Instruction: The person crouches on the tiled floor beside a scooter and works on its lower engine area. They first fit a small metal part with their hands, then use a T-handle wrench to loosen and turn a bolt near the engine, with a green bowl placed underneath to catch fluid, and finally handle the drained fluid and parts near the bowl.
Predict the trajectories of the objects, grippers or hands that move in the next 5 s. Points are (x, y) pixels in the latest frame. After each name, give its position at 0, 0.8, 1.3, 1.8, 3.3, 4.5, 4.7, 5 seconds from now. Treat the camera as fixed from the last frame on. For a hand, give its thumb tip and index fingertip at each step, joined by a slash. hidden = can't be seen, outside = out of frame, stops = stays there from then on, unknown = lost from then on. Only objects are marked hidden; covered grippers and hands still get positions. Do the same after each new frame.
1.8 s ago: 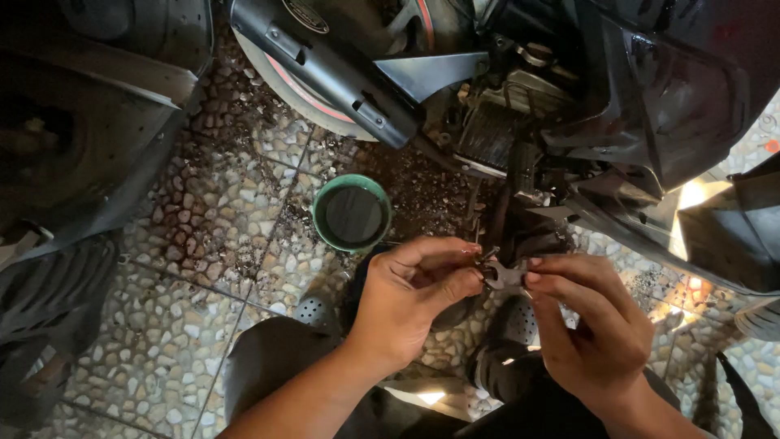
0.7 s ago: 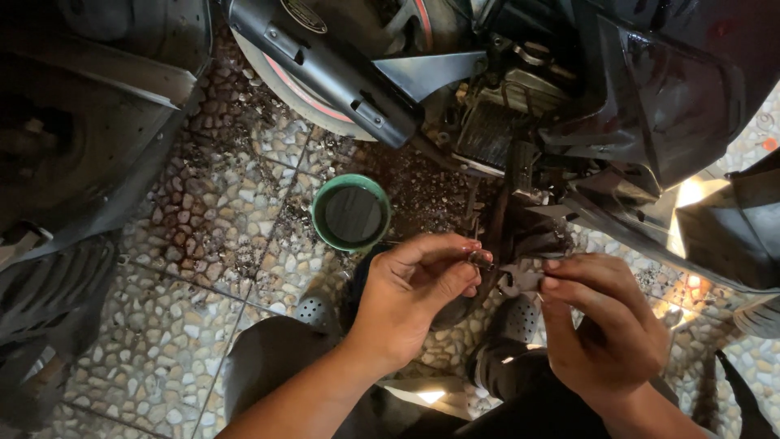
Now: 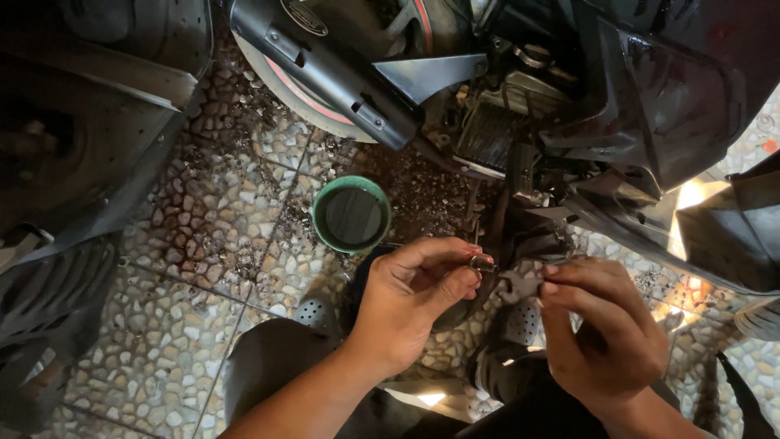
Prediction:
left hand: (467, 275)/(470, 250) (466, 278)/(466, 254) (469, 283)/(465, 258) (470, 282)/(468, 257) (475, 289)/(464, 264) (467, 274)/(474, 258) (464, 271)/(473, 256) (475, 279)/(487, 264)
right hand: (542, 285)/(555, 284) (535, 290)/(548, 285) (536, 290)/(548, 287) (529, 289)/(541, 283) (531, 285)/(545, 281) (533, 285)/(544, 279) (529, 287)/(543, 281) (525, 288)/(540, 283)

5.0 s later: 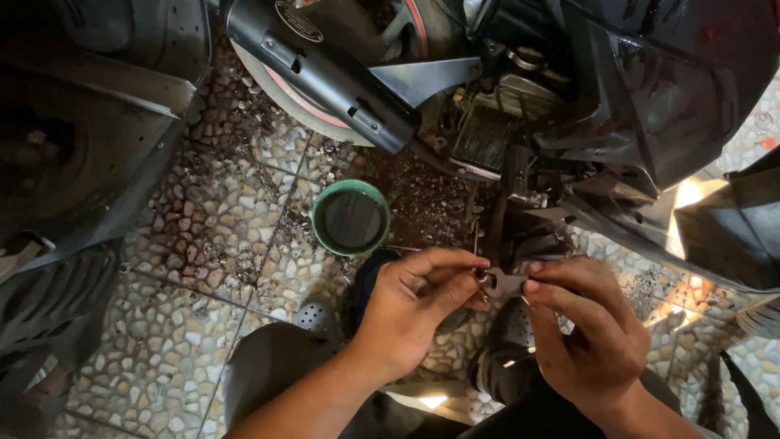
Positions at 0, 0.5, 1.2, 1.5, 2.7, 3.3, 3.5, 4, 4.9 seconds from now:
small metal bolt: (481, 276) (478, 273) (482, 278) (483, 275) (475, 268) (409, 157) (395, 142) (367, 125) (364, 106)
left hand: (472, 280)/(484, 265) (472, 287)/(469, 262) (474, 291)/(474, 269) (470, 289)/(473, 267) (463, 276)/(476, 261) (399, 167)/(403, 147) (382, 158)/(383, 139) (358, 138)/(356, 121) (356, 118)/(355, 111)
right hand: (522, 289)/(536, 283) (529, 286)/(542, 283) (524, 287)/(534, 281) (526, 288)/(537, 280) (532, 283)/(545, 280) (458, 248)/(457, 240) (439, 265)/(440, 266) (411, 272)/(413, 267) (407, 274)/(422, 259)

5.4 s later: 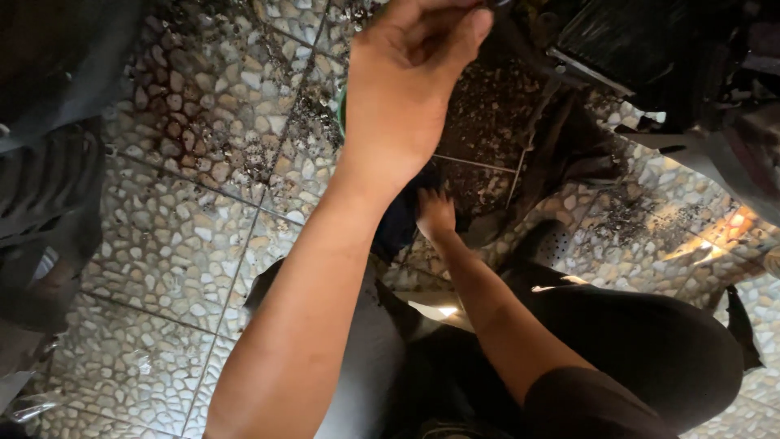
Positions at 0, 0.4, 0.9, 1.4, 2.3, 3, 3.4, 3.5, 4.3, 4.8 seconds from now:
small metal bolt: (497, 4) (495, 6) (476, 21) (460, 17) (567, 149) hidden hidden hidden hidden hidden
steel T-handle wrench: (466, 162) (466, 162) (466, 162) (462, 167) (524, 226) (537, 229) (569, 228) (577, 229) (597, 148) (619, 143)
left hand: (480, 24)/(477, 9) (476, 25)/(476, 2) (464, 38)/(461, 20) (444, 38)/(445, 15) (551, 166)/(564, 140) (564, 141)/(571, 130) outside outside outside outside
right hand: (420, 204)/(420, 192) (439, 190)/(451, 168) (468, 169)/(470, 160) (489, 192)/(493, 172) (498, 224)/(486, 215) (502, 247)/(486, 242) (537, 355)/(553, 287) (517, 368)/(538, 306) (525, 288)/(534, 264) (558, 268)/(576, 260)

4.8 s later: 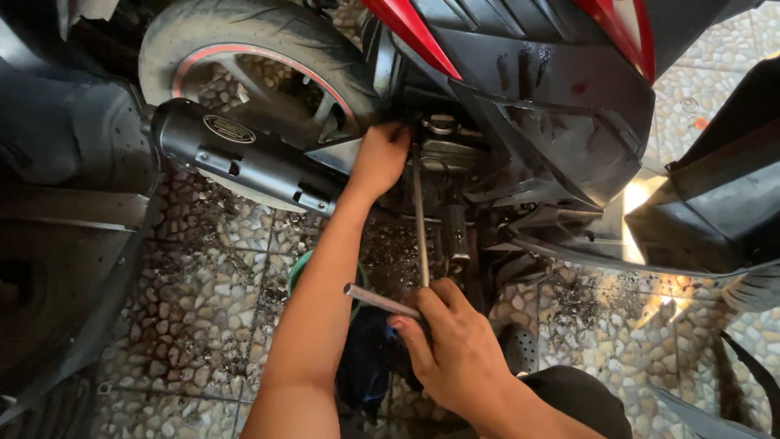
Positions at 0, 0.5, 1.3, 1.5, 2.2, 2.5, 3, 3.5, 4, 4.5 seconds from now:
steel T-handle wrench: (420, 226) (420, 227) (413, 226) (414, 226) (413, 215) (417, 208) (446, 216) (429, 226) (367, 187) (364, 212)
left hand: (406, 131)/(405, 133) (409, 136)/(408, 130) (404, 137)/(405, 118) (403, 140)/(406, 117) (404, 140)/(410, 113) (404, 138)/(408, 111) (453, 300)/(463, 250) (414, 295)/(404, 293) (345, 256)/(373, 266) (414, 327)/(395, 312)
right hand: (398, 319)/(412, 309) (402, 309)/(409, 302) (388, 326)/(403, 316) (388, 329)/(403, 318) (398, 308)/(393, 305) (410, 294)/(416, 263) (428, 281)/(465, 255) (470, 298)/(473, 261) (381, 170)/(357, 176) (370, 144)/(363, 151)

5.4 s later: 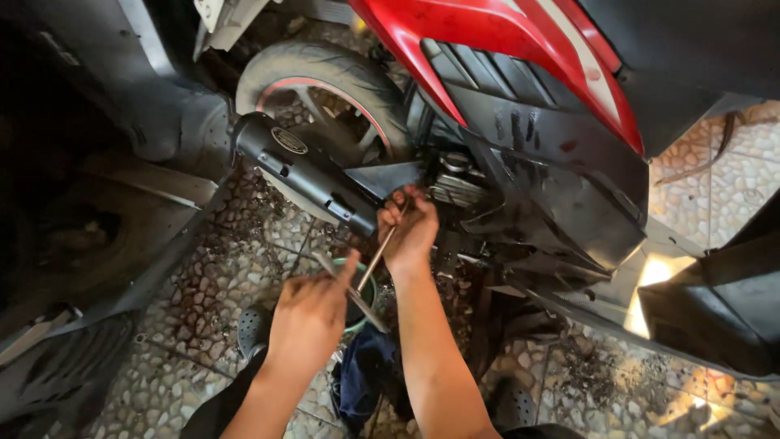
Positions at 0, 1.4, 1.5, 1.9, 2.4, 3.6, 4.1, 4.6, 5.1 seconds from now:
steel T-handle wrench: (389, 235) (397, 243) (396, 246) (390, 249) (385, 252) (394, 246) (398, 247) (399, 230) (396, 242)
left hand: (337, 297)/(352, 254) (368, 340)/(390, 291) (336, 317)/(344, 255) (317, 299)/(321, 281) (314, 301)/(319, 279) (328, 280)/(338, 253) (341, 286)/(349, 262) (354, 275)/(348, 282) (374, 305)/(377, 246)
right hand: (419, 196)/(410, 193) (426, 198)/(418, 208) (426, 198)/(413, 208) (420, 200)/(408, 209) (403, 216)/(417, 200) (416, 207)/(423, 189) (420, 204)/(423, 189) (416, 210)/(413, 194) (393, 199)/(398, 221)

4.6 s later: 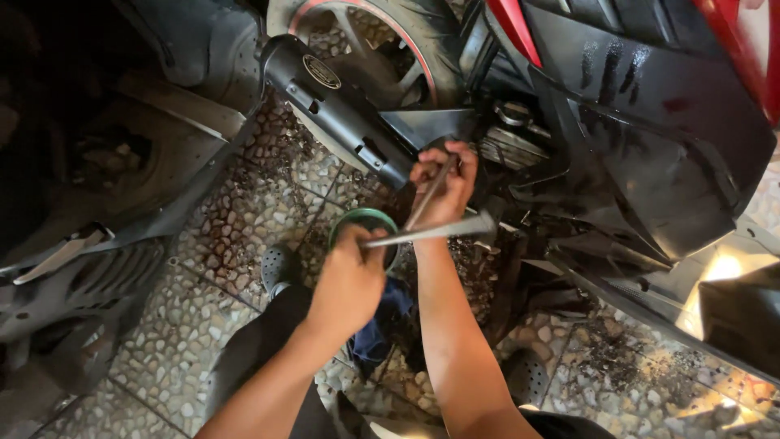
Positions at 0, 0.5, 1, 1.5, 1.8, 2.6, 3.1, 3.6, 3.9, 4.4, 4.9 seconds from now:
steel T-handle wrench: (433, 189) (427, 202) (450, 198) (444, 185) (435, 196) (436, 199) (434, 198) (433, 201) (438, 196) (430, 204) (426, 206)
left hand: (378, 236)/(370, 242) (396, 271)/(405, 206) (375, 294)/(380, 278) (387, 293)/(435, 246) (358, 270)/(344, 197) (396, 326)/(410, 302) (425, 330)/(428, 274) (390, 304)/(369, 244) (403, 308)/(392, 227) (384, 293)/(342, 222) (432, 315)/(398, 265)
right hand: (455, 167)/(453, 148) (429, 151)/(432, 177) (452, 137)/(452, 165) (442, 138)/(446, 162) (439, 138)/(444, 165) (442, 131)/(447, 160) (440, 134)/(442, 162) (441, 139)/(448, 164) (445, 137)/(451, 162) stops

